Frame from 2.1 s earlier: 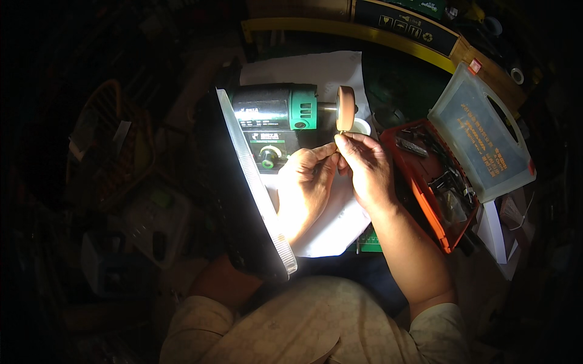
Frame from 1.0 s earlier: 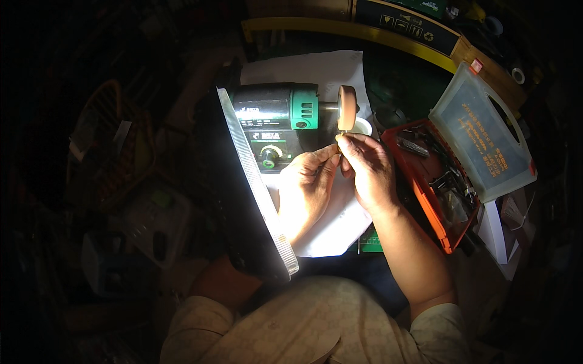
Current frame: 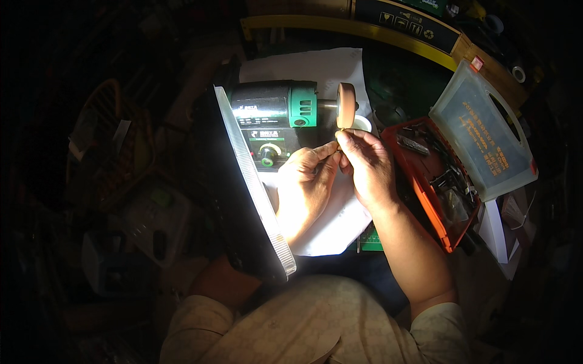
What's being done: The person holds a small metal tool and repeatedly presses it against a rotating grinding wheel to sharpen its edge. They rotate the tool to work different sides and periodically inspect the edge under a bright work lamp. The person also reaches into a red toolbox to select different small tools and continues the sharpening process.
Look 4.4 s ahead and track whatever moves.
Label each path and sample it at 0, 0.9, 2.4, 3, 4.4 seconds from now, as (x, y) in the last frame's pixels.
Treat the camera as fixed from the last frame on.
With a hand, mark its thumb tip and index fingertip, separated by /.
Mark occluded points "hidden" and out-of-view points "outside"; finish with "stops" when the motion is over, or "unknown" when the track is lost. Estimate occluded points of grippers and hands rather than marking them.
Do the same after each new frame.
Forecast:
small thin brass-colored metal tool: (341, 143) (340, 144) (340, 144) (339, 145) (348, 155)
left hand: (334, 159)/(332, 148) (336, 158)/(336, 149) (331, 157)/(331, 146) (331, 157)/(330, 145) (339, 172)/(338, 160)
right hand: (342, 135)/(334, 134) (343, 136)/(333, 134) (341, 137)/(332, 137) (340, 136)/(333, 137) (360, 155)/(362, 134)

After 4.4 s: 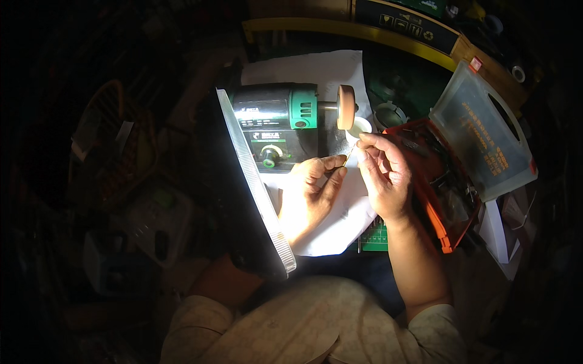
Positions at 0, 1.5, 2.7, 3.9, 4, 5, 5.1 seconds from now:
small thin brass-colored metal tool: (349, 157) (346, 158) (335, 165) (346, 162) (346, 162) (338, 162) (338, 162)
left hand: (340, 173)/(339, 161) (338, 175)/(337, 164) (338, 175)/(340, 163) (339, 174)/(336, 168) (339, 174)/(336, 168) (332, 174)/(328, 167) (334, 174)/(330, 167)
right hand: (360, 156)/(362, 135) (359, 161)/(361, 132) (337, 171)/(339, 162) (349, 166)/(354, 144) (349, 166)/(354, 143) (348, 169)/(348, 143) (347, 169)/(349, 143)

